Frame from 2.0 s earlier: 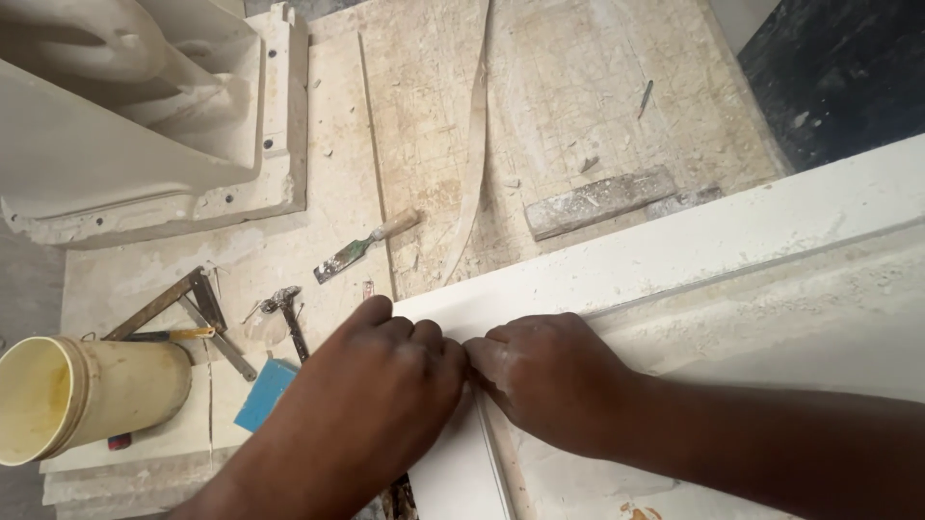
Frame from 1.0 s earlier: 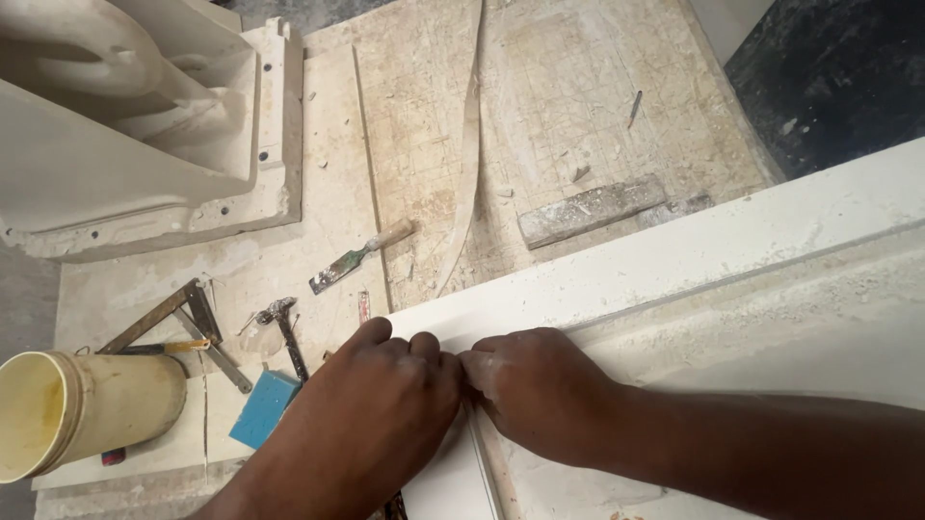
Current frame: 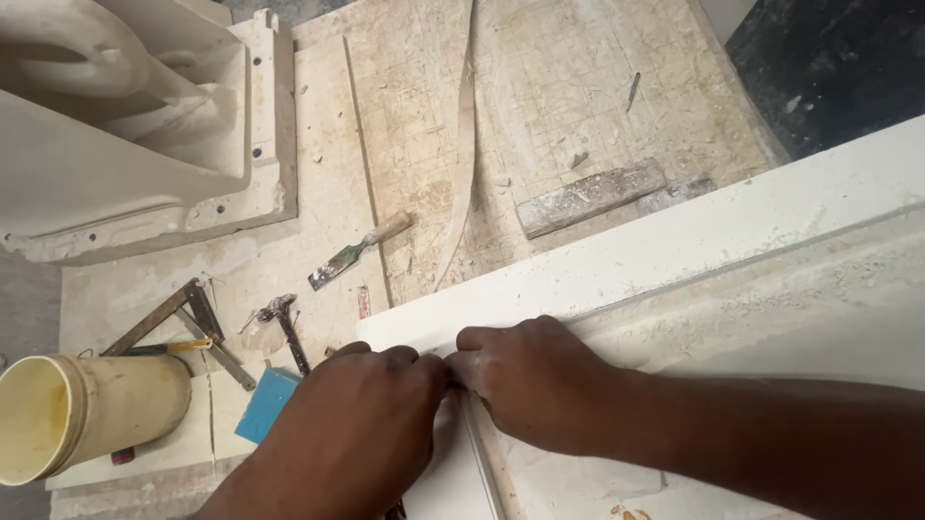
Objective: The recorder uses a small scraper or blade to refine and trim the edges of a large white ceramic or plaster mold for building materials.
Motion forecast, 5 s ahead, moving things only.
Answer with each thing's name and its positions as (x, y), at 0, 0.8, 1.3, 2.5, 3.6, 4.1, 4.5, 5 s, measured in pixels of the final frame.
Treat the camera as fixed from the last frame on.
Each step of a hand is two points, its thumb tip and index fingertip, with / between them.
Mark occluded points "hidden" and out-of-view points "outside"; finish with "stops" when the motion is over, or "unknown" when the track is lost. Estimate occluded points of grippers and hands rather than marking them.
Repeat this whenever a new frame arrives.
small red metal scraper blade: (454, 381) hidden hidden (459, 383) (512, 398) outside (464, 394) outside
left hand: (433, 403)/(418, 402) (433, 415)/(438, 401) (444, 420)/(434, 429) (398, 341)/(395, 308) (419, 320)/(415, 300) stops
right hand: (474, 378)/(472, 381) (491, 387)/(495, 388) (494, 394)/(498, 394) (457, 400)/(475, 387) (519, 438)/(546, 435) outside (492, 414)/(504, 400) outside

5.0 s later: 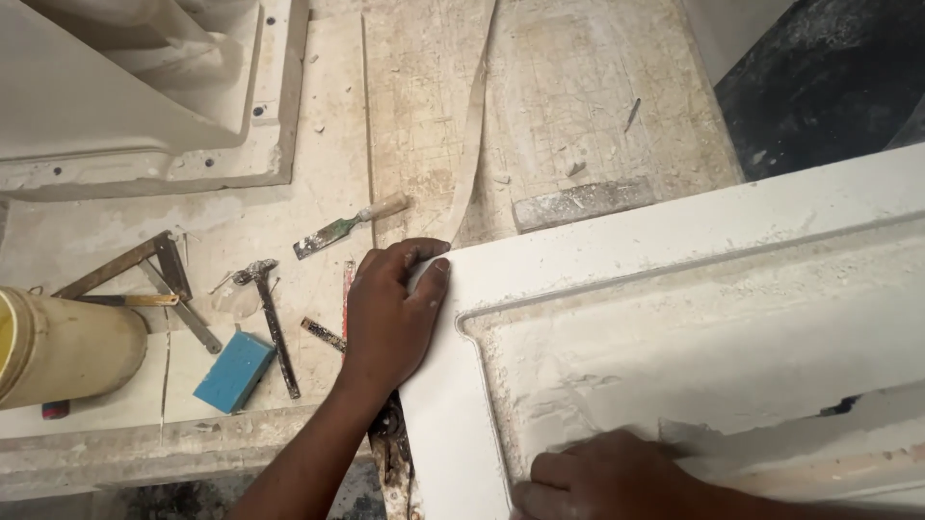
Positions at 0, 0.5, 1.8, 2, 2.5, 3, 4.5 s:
small red metal scraper blade: (517, 513) (464, 333) (481, 307) (473, 318) (470, 352) (471, 361) (475, 338)
right hand: (523, 510)/(523, 484) (480, 339)/(477, 330) (490, 331)/(511, 341) (485, 339)/(513, 351) (503, 360)/(489, 352) (493, 367)/(492, 361) (495, 349)/(502, 342)

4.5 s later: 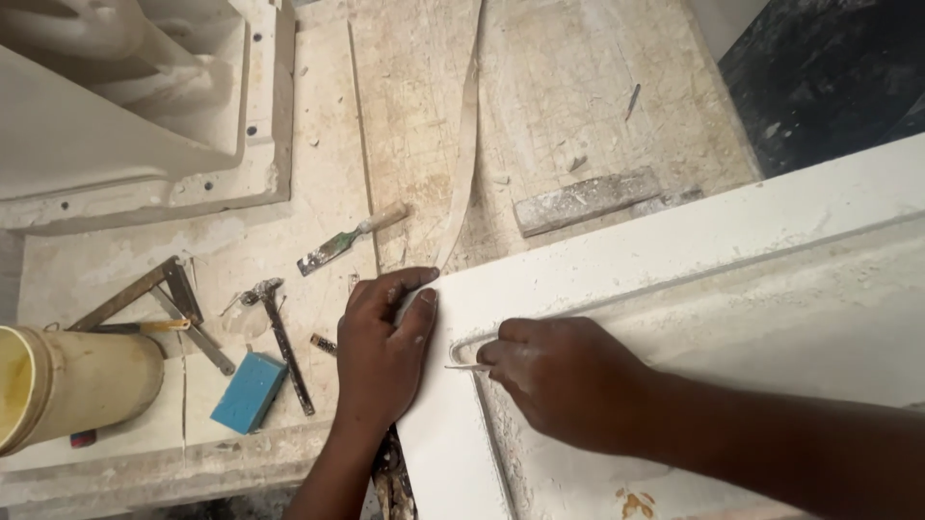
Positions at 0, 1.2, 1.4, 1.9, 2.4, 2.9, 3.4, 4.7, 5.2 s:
small red metal scraper blade: (471, 367) (464, 351) (465, 366) (497, 441) (521, 480) outside outside outside outside
right hand: (492, 378)/(499, 368) (494, 377)/(494, 364) (485, 382)/(486, 366) (501, 457)/(505, 443) (540, 500)/(541, 492) outside outside outside outside/(523, 508)

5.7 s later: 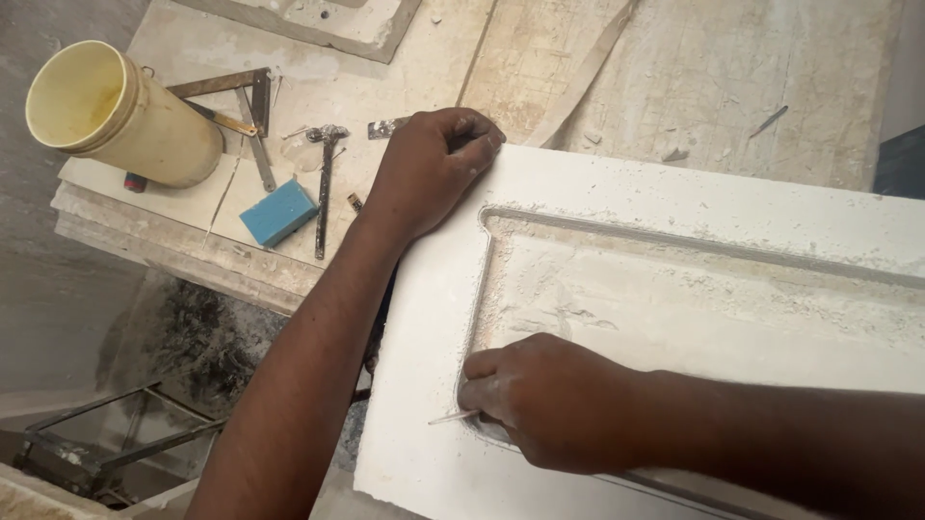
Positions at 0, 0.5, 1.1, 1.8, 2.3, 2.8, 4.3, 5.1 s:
small red metal scraper blade: (458, 416) (460, 380) (461, 401) (485, 436) (520, 220) (486, 300) (481, 347) (500, 255)
left hand: (491, 142)/(493, 141) (493, 142)/(495, 139) (493, 141)/(494, 138) (497, 136)/(497, 135) (509, 138)/(513, 127) (504, 133)/(508, 130) (501, 134)/(507, 130) (508, 139)/(514, 128)
right hand: (502, 413)/(471, 410) (493, 401)/(482, 391) (487, 399)/(503, 407) (514, 398)/(494, 419) (524, 231)/(535, 239) (516, 321)/(508, 308) (504, 377)/(514, 380) (522, 293)/(518, 286)

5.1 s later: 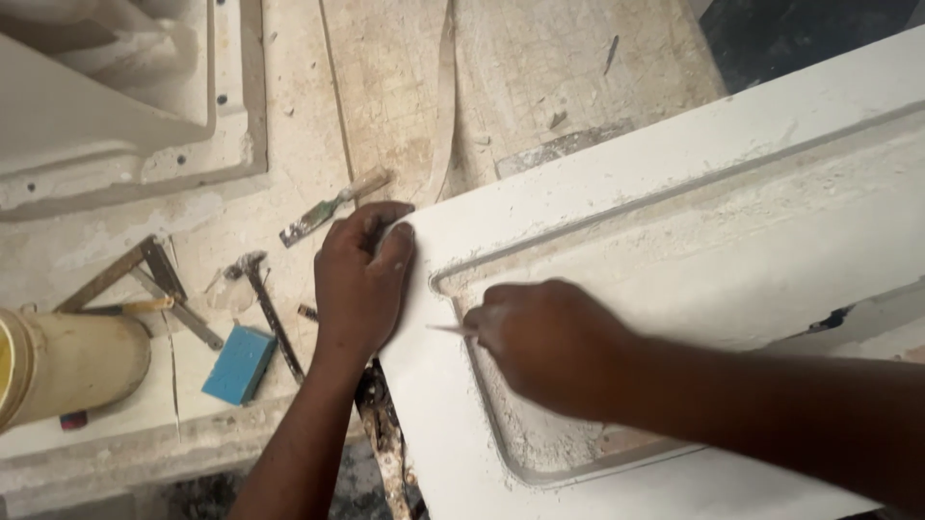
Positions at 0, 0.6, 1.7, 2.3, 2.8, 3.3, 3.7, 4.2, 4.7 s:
small red metal scraper blade: (454, 331) (485, 336) (460, 383) (457, 302) (453, 308) (475, 388) (498, 465) (496, 447) (454, 278)
right hand: (491, 355)/(485, 348) (515, 358)/(489, 351) (480, 393)/(485, 388) (471, 322)/(479, 318) (465, 319)/(466, 307) (503, 397)/(483, 376) (518, 483)/(510, 449) (528, 473)/(513, 426) (480, 295)/(473, 289)

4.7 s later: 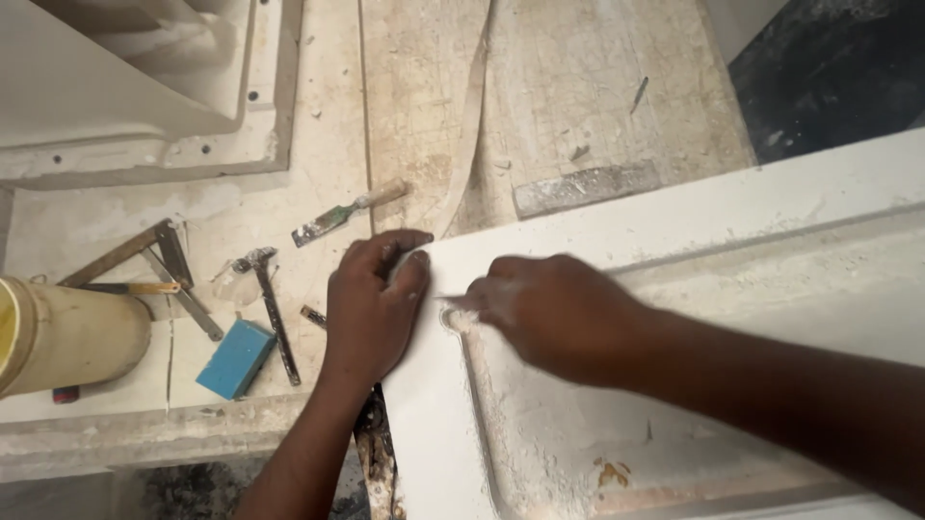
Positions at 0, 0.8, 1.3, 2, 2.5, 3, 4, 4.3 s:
small red metal scraper blade: (461, 302) (444, 318) (455, 305) (450, 301) (445, 308) (439, 311) (461, 331) (464, 354)
left hand: (415, 255)/(419, 237) (435, 336)/(442, 315) (438, 320)/(447, 297) (445, 297)/(446, 294) (438, 308)/(443, 302) (441, 315)/(443, 308) (435, 354)/(449, 319) (437, 376)/(454, 348)
right hand: (485, 322)/(478, 314) (481, 316)/(466, 307) (492, 306)/(477, 303) (488, 298)/(480, 302) (487, 305)/(484, 308) (483, 315)/(481, 313) (470, 338)/(483, 329) (476, 367)/(492, 359)

